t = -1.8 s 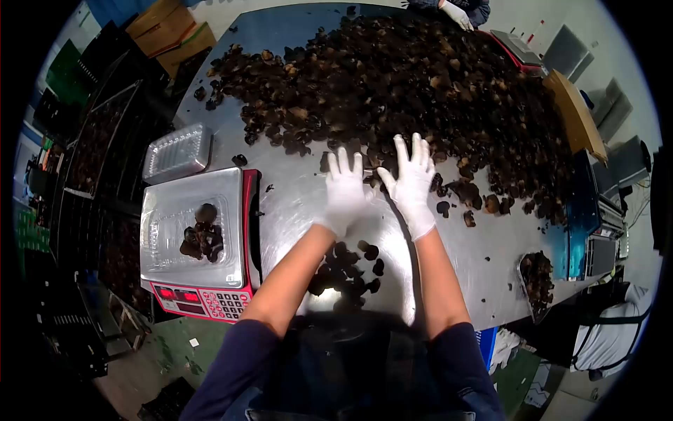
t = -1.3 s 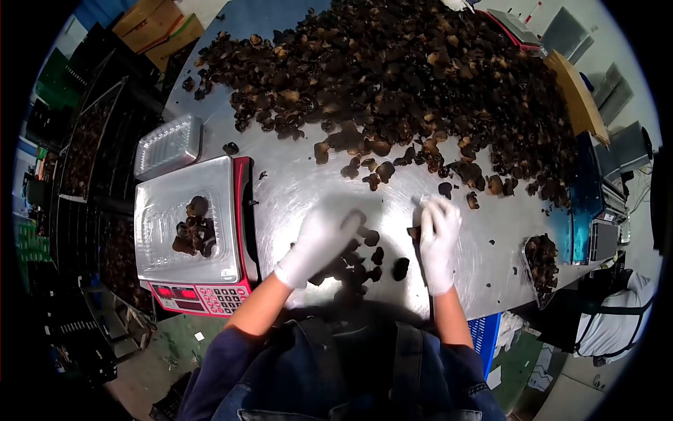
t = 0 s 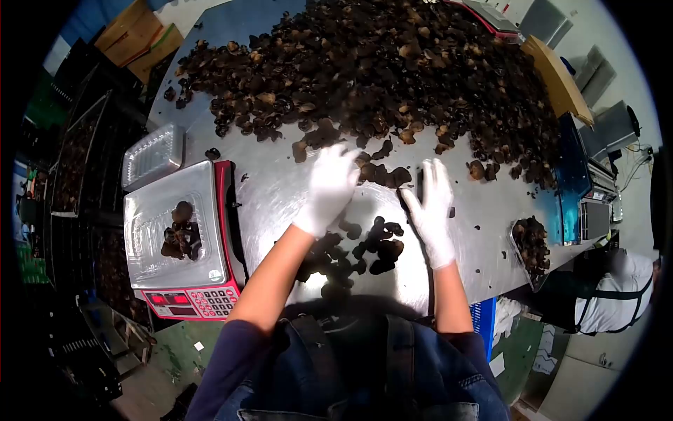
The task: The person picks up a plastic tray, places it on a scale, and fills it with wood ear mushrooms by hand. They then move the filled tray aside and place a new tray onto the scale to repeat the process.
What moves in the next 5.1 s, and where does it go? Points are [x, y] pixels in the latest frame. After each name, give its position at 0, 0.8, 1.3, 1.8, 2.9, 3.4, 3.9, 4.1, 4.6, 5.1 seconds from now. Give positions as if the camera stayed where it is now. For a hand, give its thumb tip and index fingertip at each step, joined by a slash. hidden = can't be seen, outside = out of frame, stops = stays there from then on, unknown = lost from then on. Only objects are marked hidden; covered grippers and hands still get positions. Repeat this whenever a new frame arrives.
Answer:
handful of wood ear mushrooms: [352, 256] [359, 247] [367, 251] [346, 244] [365, 207] [142, 233] [162, 237] stops
left hand: [355, 171]/[355, 153] [393, 199]/[406, 183] [368, 238]/[377, 216] [317, 272]/[277, 224] [348, 203]/[347, 191] [145, 246]/[133, 229] [152, 272]/[118, 235] [129, 274]/[108, 251] [300, 252]/[290, 216] [312, 253]/[303, 219]
right hand: [405, 194]/[424, 164] [431, 192]/[433, 171] [414, 186]/[440, 166] [433, 285]/[462, 264] [367, 211]/[365, 184] [152, 240]/[134, 219] [153, 233]/[138, 204] [241, 167]/[238, 140] [357, 219]/[360, 194] [389, 232]/[390, 218]

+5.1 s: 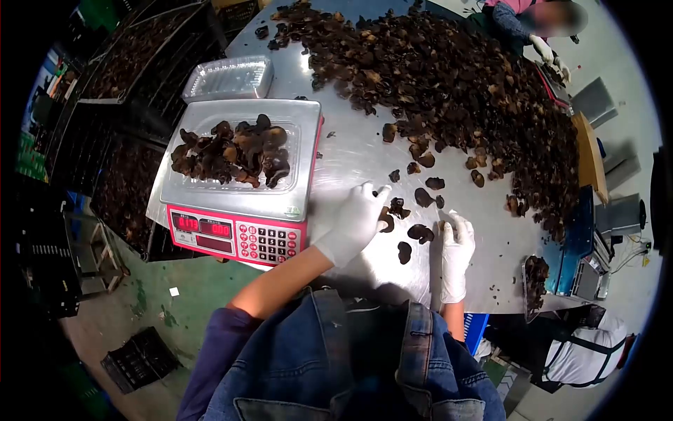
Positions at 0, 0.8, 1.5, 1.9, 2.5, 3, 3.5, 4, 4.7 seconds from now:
clear plastic tray: [233, 154] [233, 154] [249, 158] [426, 221] [506, 306] [523, 289] [522, 284] [529, 285] [529, 285]
handful of wood ear mushrooms: [231, 154] [231, 154] [245, 156] [429, 221] [506, 305] [523, 288] [521, 283] [529, 283] [529, 283]
left hand: [381, 223]/[385, 190] [207, 138]/[207, 117] [186, 145]/[190, 132] [391, 199]/[392, 165] [517, 284]/[515, 263] [516, 253]/[525, 237] [481, 340]/[484, 335] [232, 66]/[234, 54] [212, 94]/[219, 92]
right hand: [447, 226]/[452, 214] [396, 214]/[400, 197] [301, 152]/[311, 132] [485, 250]/[475, 231] [524, 332]/[522, 322] [538, 318]/[536, 313] [531, 313]/[526, 304] [444, 232]/[448, 220] [374, 221]/[371, 208]

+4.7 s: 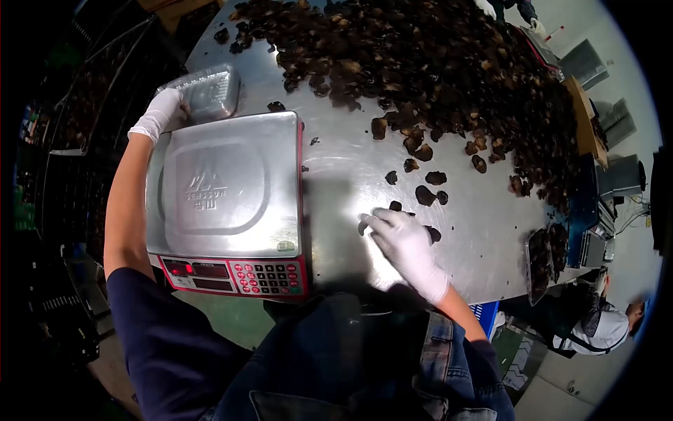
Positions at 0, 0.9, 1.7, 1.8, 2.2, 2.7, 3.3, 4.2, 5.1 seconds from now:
clear plastic tray: [200, 96] [193, 93] [218, 195] stops
handful of wood ear mushrooms: hidden hidden [442, 197] [442, 197] [442, 197] [448, 202] [435, 220] stops
left hand: [177, 117]/[184, 113] [171, 119]/[175, 111] [415, 135]/[412, 113] [410, 148]/[411, 139] [436, 135]/[434, 117] [434, 202]/[444, 187] [440, 178]/[442, 169] [434, 163]/[430, 154] [426, 145]/[425, 130]
right hand: [376, 233]/[371, 221] [473, 173]/[478, 148] [481, 177]/[490, 157] [478, 161]/[496, 144] [461, 133]/[472, 113] [475, 209]/[478, 194] [473, 187]/[475, 173] [492, 216]/[494, 205] [479, 136]/[486, 128]

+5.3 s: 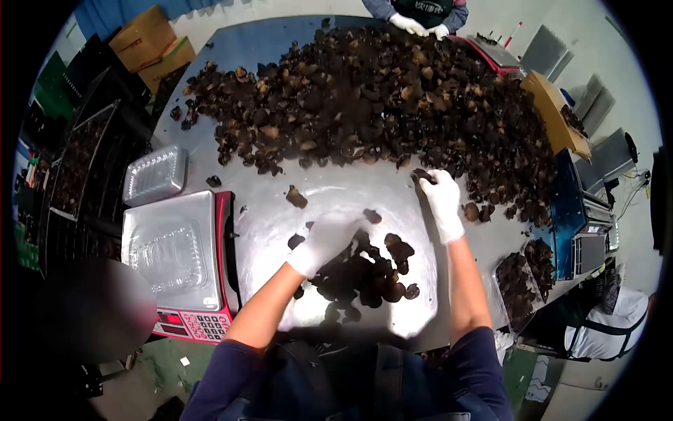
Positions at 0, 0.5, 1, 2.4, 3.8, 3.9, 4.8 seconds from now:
handful of wood ear mushrooms: [363, 272] [349, 268] [350, 275] [153, 258] [159, 265] stops
left hand: [353, 223]/[362, 214] [329, 216]/[325, 196] [340, 319]/[334, 253] [155, 280]/[130, 239] [324, 304]/[310, 262] [314, 318]/[300, 275] [335, 278]/[339, 258]
right hand: [422, 180]/[428, 174] [374, 288]/[394, 250] [348, 308]/[365, 246] [169, 275]/[147, 228] [353, 257]/[354, 229] [360, 280]/[366, 249] [345, 289]/[347, 269]

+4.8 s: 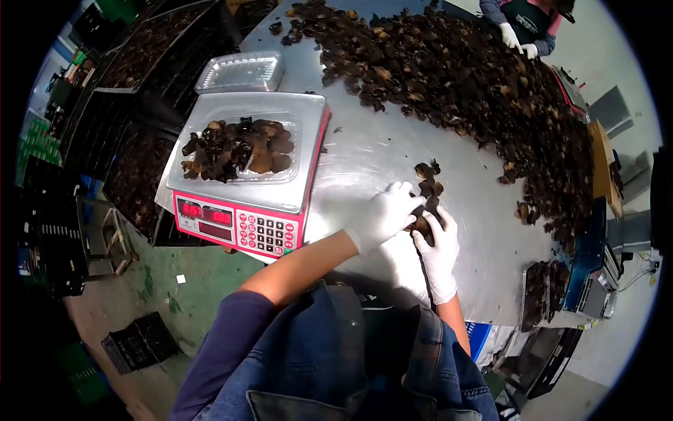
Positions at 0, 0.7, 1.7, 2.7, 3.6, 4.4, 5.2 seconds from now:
clear plastic tray: [238, 149] [238, 149] [251, 148] [500, 300] [508, 294] stops
handful of wood ear mushrooms: [238, 149] [238, 149] [248, 147] [502, 300] [508, 294] stops
left hand: [412, 220]/[422, 203] [246, 139]/[242, 131] [190, 138]/[181, 132] [510, 270]/[505, 247] [388, 275]/[415, 261] [195, 100]/[202, 83] [236, 86]/[237, 87]
right hand: [416, 234]/[427, 215] [433, 220]/[434, 216] [314, 127]/[334, 115] [526, 329]/[518, 316] [454, 278]/[484, 275] stops

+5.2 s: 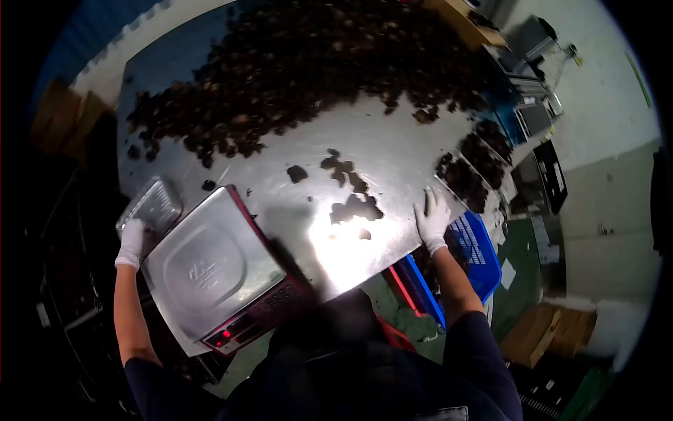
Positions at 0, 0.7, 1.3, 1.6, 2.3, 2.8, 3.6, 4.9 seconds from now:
clear plastic tray: [149, 210] [163, 224] [178, 268] stops
left hand: [149, 225]/[150, 225] [164, 267]/[164, 265] [293, 273]/[284, 246] [355, 253]/[327, 221] [331, 187]/[327, 168] [291, 121]/[279, 100] [303, 150]/[292, 135] [377, 199]/[376, 191]
right hand: [416, 206]/[428, 188] [465, 171]/[469, 168] [504, 238]/[504, 237] [404, 232]/[411, 205] [340, 184]/[335, 173] [313, 123]/[305, 101] [345, 124]/[340, 111] [335, 126]/[335, 128]

